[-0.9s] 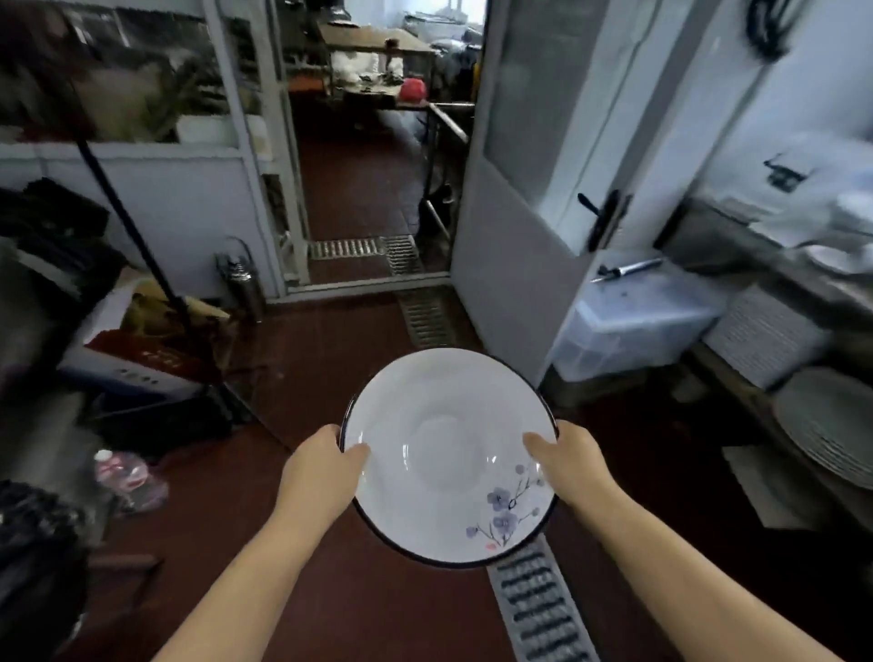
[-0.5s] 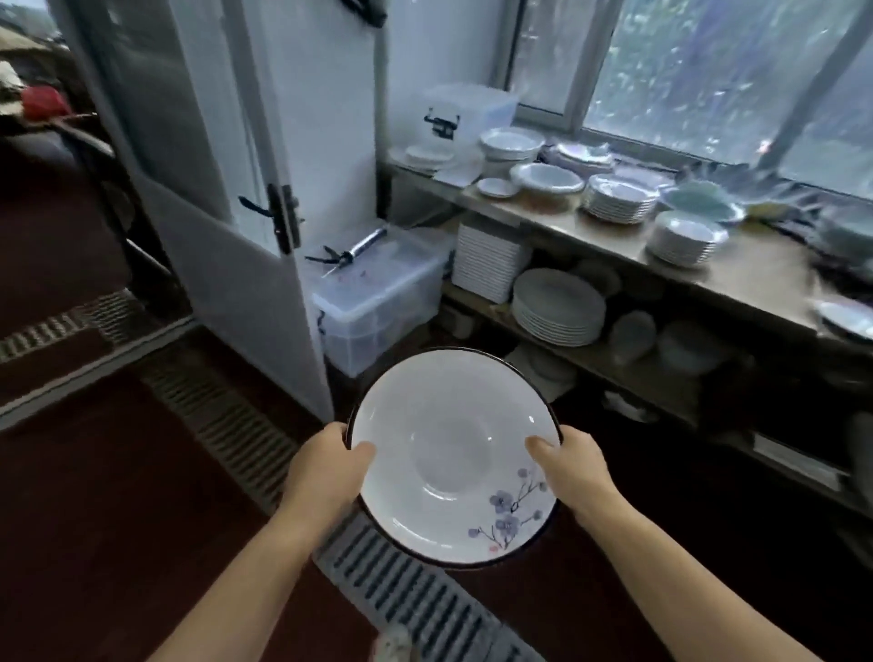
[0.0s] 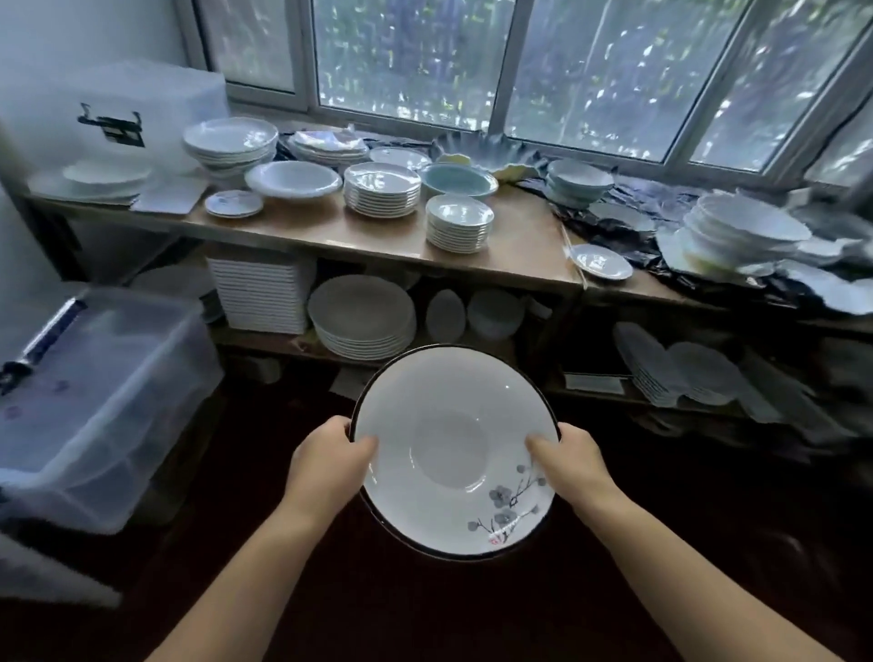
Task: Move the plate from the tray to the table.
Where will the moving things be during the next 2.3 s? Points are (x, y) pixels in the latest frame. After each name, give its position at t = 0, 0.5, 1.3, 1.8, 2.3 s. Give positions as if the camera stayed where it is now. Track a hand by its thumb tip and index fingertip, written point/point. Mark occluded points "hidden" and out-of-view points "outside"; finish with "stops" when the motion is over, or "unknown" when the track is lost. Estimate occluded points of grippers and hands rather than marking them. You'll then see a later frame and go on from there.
white floral plate with dark rim: (456, 452) (526, 336) (550, 238) (546, 219) (531, 220)
left hand: (365, 436)/(361, 449) (468, 312)/(461, 319) (511, 228)/(506, 233) (515, 212)/(517, 217) (507, 222)/(508, 227)
right hand: (530, 438)/(526, 447) (579, 340)/(574, 346) (582, 240)/(583, 240) (569, 218)/(570, 218) (548, 215)/(553, 213)

